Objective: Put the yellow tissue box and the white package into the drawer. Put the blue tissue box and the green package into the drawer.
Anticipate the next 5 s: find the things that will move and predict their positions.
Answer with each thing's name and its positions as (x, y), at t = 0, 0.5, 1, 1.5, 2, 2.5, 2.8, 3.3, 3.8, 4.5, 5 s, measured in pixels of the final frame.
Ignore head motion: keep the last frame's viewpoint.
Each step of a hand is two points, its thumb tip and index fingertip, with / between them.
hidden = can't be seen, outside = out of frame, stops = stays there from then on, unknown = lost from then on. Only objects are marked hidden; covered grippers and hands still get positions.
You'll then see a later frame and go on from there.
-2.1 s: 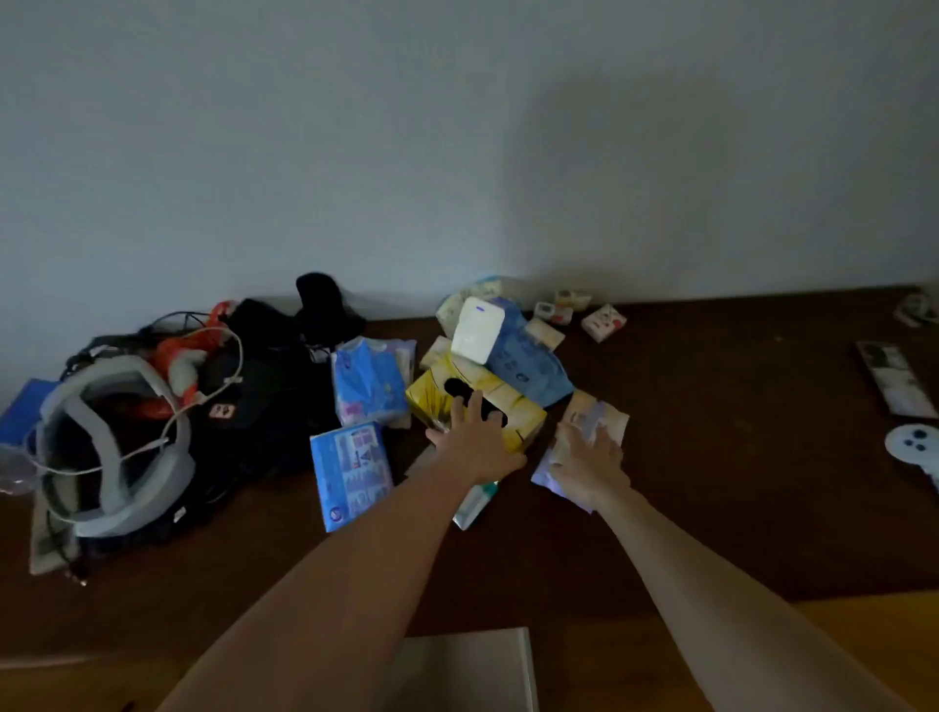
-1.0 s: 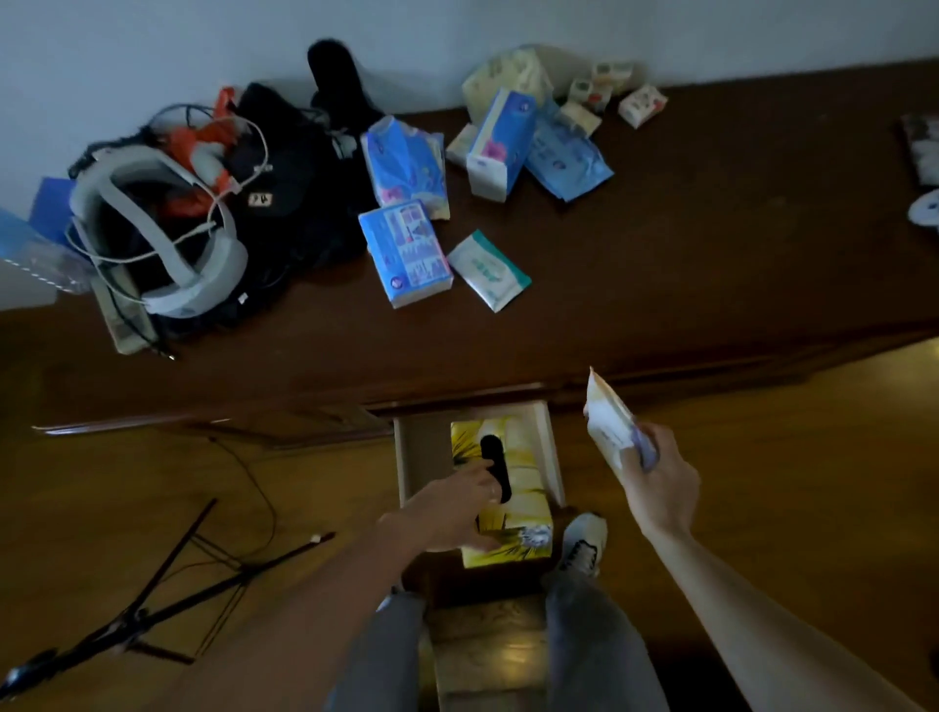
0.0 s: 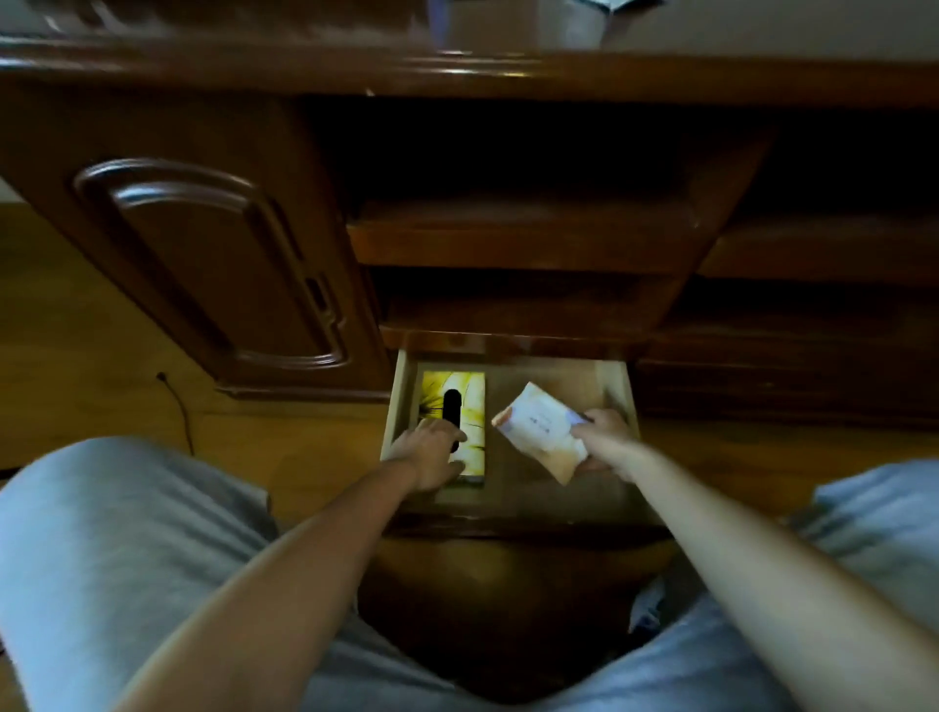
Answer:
yellow tissue box: (452, 423) (454, 416) (436, 445) (435, 450) (440, 442) stops
white and peach wipes packet: (543, 430) (519, 432) (496, 433) (504, 460) (501, 467) (501, 467) (501, 467) (501, 467) (501, 467) (514, 467) (575, 449)
blue tissue pack: outside outside outside outside outside outside outside outside (519, 376) (456, 412) (522, 479)
green and white wipes packet: outside outside outside outside outside outside outside outside (577, 340) (524, 428) (578, 423)
left hand: (465, 464)/(467, 433) (470, 465)/(440, 468) (456, 474)/(437, 468) (451, 481)/(446, 429) (447, 392)/(449, 366) outside outside outside (485, 356)/(505, 369) (461, 405)/(436, 399) (510, 470)/(495, 433)
right hand: (575, 430)/(575, 425) (543, 455)/(560, 458) (504, 458)/(507, 416) (503, 503)/(499, 468) (512, 398)/(500, 377) outside outside outside (529, 364)/(553, 339) (510, 456)/(539, 430) (569, 442)/(596, 416)

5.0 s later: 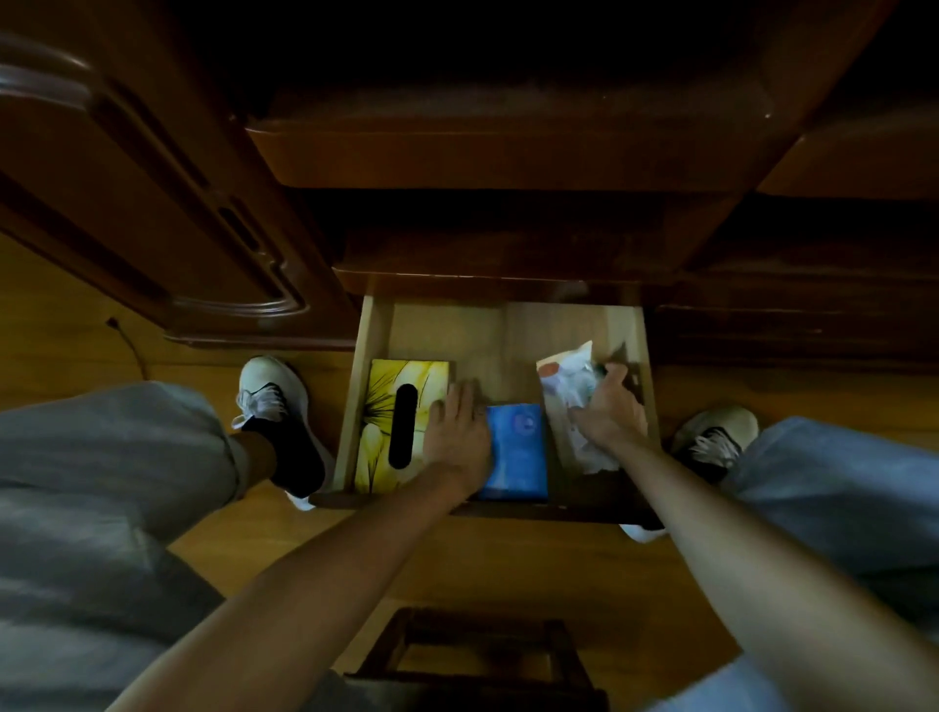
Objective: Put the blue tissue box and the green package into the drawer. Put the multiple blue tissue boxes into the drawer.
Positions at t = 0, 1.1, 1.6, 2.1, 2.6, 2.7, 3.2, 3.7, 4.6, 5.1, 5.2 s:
white and peach wipes packet: (575, 418) (569, 446) (583, 445) (577, 453) stops
blue tissue pack: (511, 451) (485, 453) stops
green and white wipes packet: (581, 385) (564, 426) (595, 431) (593, 439) stops
opened crumpled blue tissue pack: outside outside outside outside outside outside outside hidden (416, 363) (395, 369) (402, 367)
blue tissue pack: outside outside outside outside outside outside outside hidden (529, 399) (476, 358) (476, 358)
left hand: (497, 440)/(481, 396) (512, 470)/(499, 393) (508, 462)/(500, 392) outside outside outside outside unknown
right hand: (569, 405)/(603, 375) (538, 438)/(574, 373) (551, 458)/(553, 392) outside outside outside outside unknown

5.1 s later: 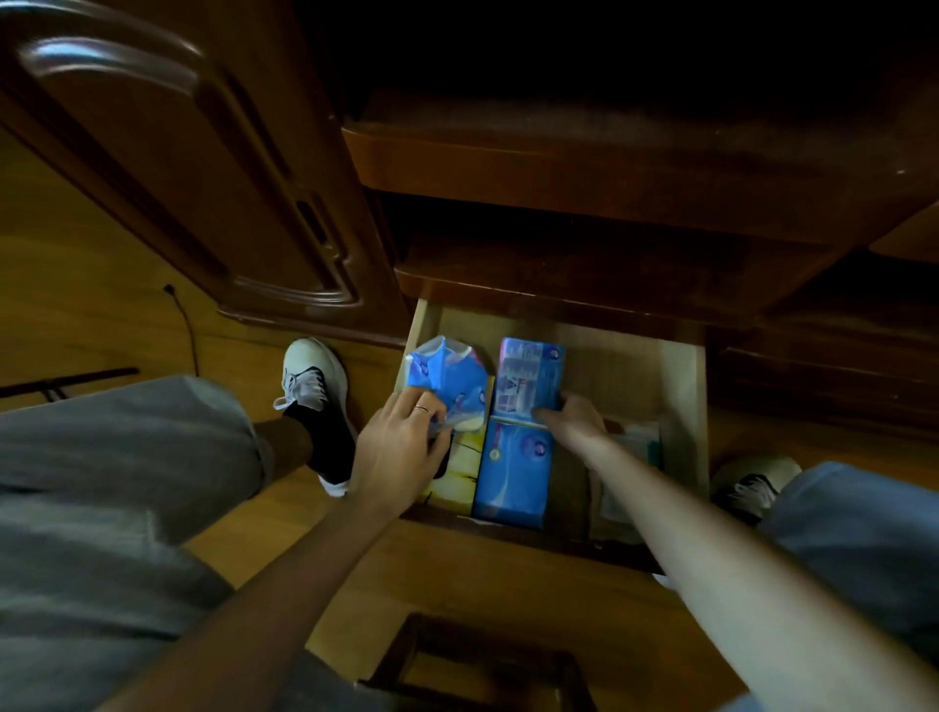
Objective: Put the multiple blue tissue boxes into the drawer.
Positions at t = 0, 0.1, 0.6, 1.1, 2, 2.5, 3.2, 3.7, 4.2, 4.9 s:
opened crumpled blue tissue pack: (448, 382) (454, 381) (511, 381) (556, 392) (472, 352) (473, 359) (470, 339) stops
blue tissue pack: (528, 380) (529, 380) (531, 381) (531, 381) (531, 381) (531, 381) (528, 379) (531, 379) (564, 358) (530, 374)
left hand: (446, 429)/(435, 421) (450, 428)/(441, 418) (501, 428)/(490, 416) (540, 445)/(538, 428) (459, 375)/(452, 371) (447, 386)/(450, 374) (460, 358)/(460, 358) (486, 363)/(477, 347) (478, 430)/(479, 389) (481, 434)/(480, 387)
right hand: (530, 411)/(541, 402) (530, 408)/(537, 404) (606, 491)/(625, 410) (623, 461)/(644, 435) (498, 334)/(488, 356) (509, 340)/(498, 363) (511, 399)/(559, 355) (513, 405)/(530, 401) (530, 390)/(548, 379) (524, 380)/(564, 330)

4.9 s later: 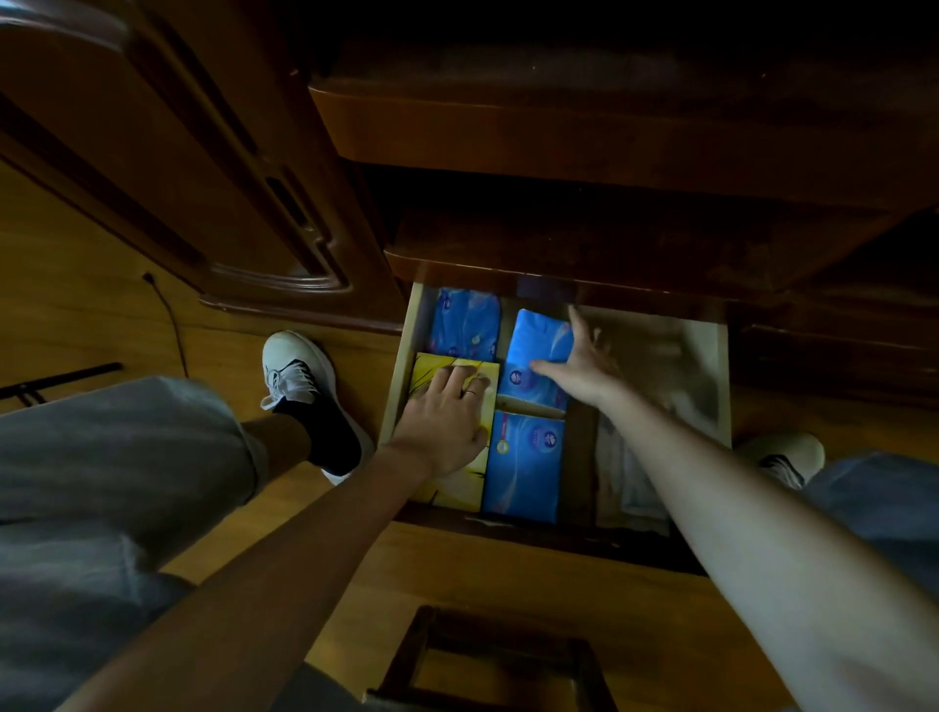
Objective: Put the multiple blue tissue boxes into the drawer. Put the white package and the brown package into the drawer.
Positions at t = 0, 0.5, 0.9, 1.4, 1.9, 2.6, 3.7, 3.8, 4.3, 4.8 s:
green and white wipes packet: (643, 477) (643, 477) (643, 477) (643, 477) (643, 477) (643, 477) (643, 477) (643, 477) (657, 477) (693, 420)
white and peach wipes packet: hidden hidden hidden outside outside hidden (628, 486) (624, 471) (567, 430) (613, 436)
small cream pocket tissue pack: hidden hidden hidden hidden outside outside (534, 459) (543, 463) (514, 444) (561, 439)
left hand: (486, 427)/(483, 377) (487, 428)/(486, 375) (518, 349)/(533, 315) unknown
right hand: (530, 366)/(572, 310) (518, 397)/(539, 338) (598, 348)/(583, 314) unknown

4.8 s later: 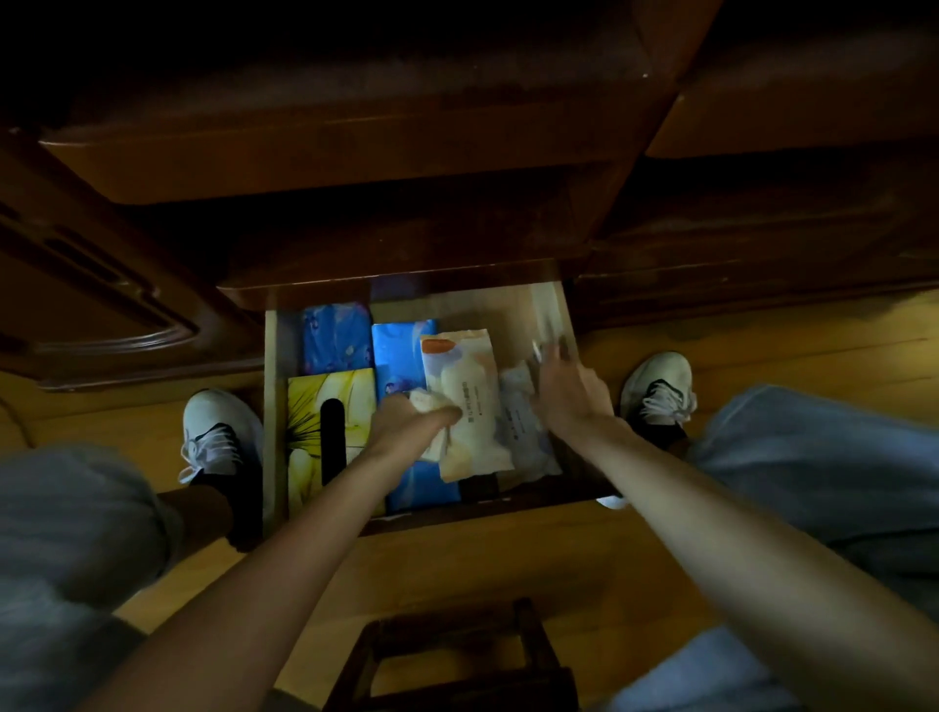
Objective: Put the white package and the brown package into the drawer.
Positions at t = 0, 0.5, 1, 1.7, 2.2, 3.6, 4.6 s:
green and white wipes packet: (541, 370) (588, 365) (529, 429) (534, 445) stops
white and peach wipes packet: (467, 402) (531, 423) (521, 426) stops
small cream pocket tissue pack: (431, 420) (507, 444) (464, 435) (413, 427) (466, 416) (475, 442) (473, 480)
left hand: (457, 411)/(444, 408) (526, 437)/(505, 410) (486, 446)/(467, 419) (420, 427)/(419, 403) (426, 426)/(429, 417) (423, 448)/(424, 427) (399, 326)/(414, 300)
right hand: (535, 379)/(542, 354) (572, 385)/(583, 346) (504, 411)/(511, 383) (476, 427)/(485, 366) (468, 397)/(466, 379) (501, 429)/(490, 409) (501, 273)/(478, 267)

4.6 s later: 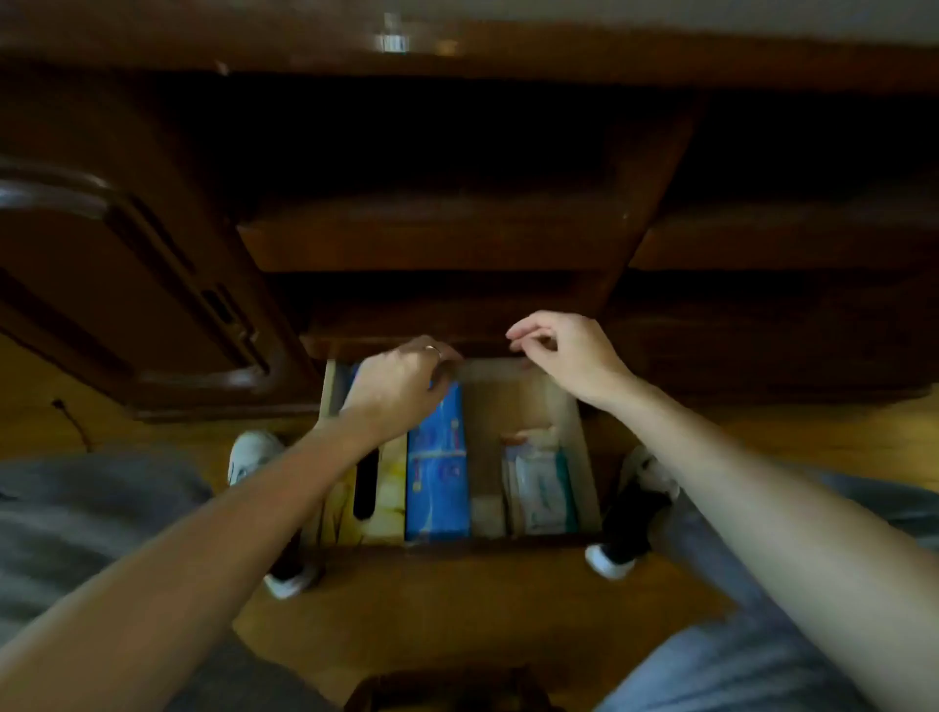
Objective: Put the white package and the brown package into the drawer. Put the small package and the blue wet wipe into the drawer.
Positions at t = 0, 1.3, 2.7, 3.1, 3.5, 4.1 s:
small cream pocket tissue pack: hidden outside (436, 390) (461, 449) (496, 506) (491, 469)
small cream pocket tissue pack: hidden outside (486, 378) (472, 450) (498, 502) (492, 463)
left hand: (446, 370)/(458, 354) outside (467, 426)/(422, 354) (451, 443)/(441, 416) (429, 465)/(429, 454) (429, 480)/(432, 472)
right hand: (522, 339)/(506, 334) outside (498, 353)/(503, 344) (469, 441)/(464, 413) (495, 492)/(490, 479) (495, 453)/(491, 445)

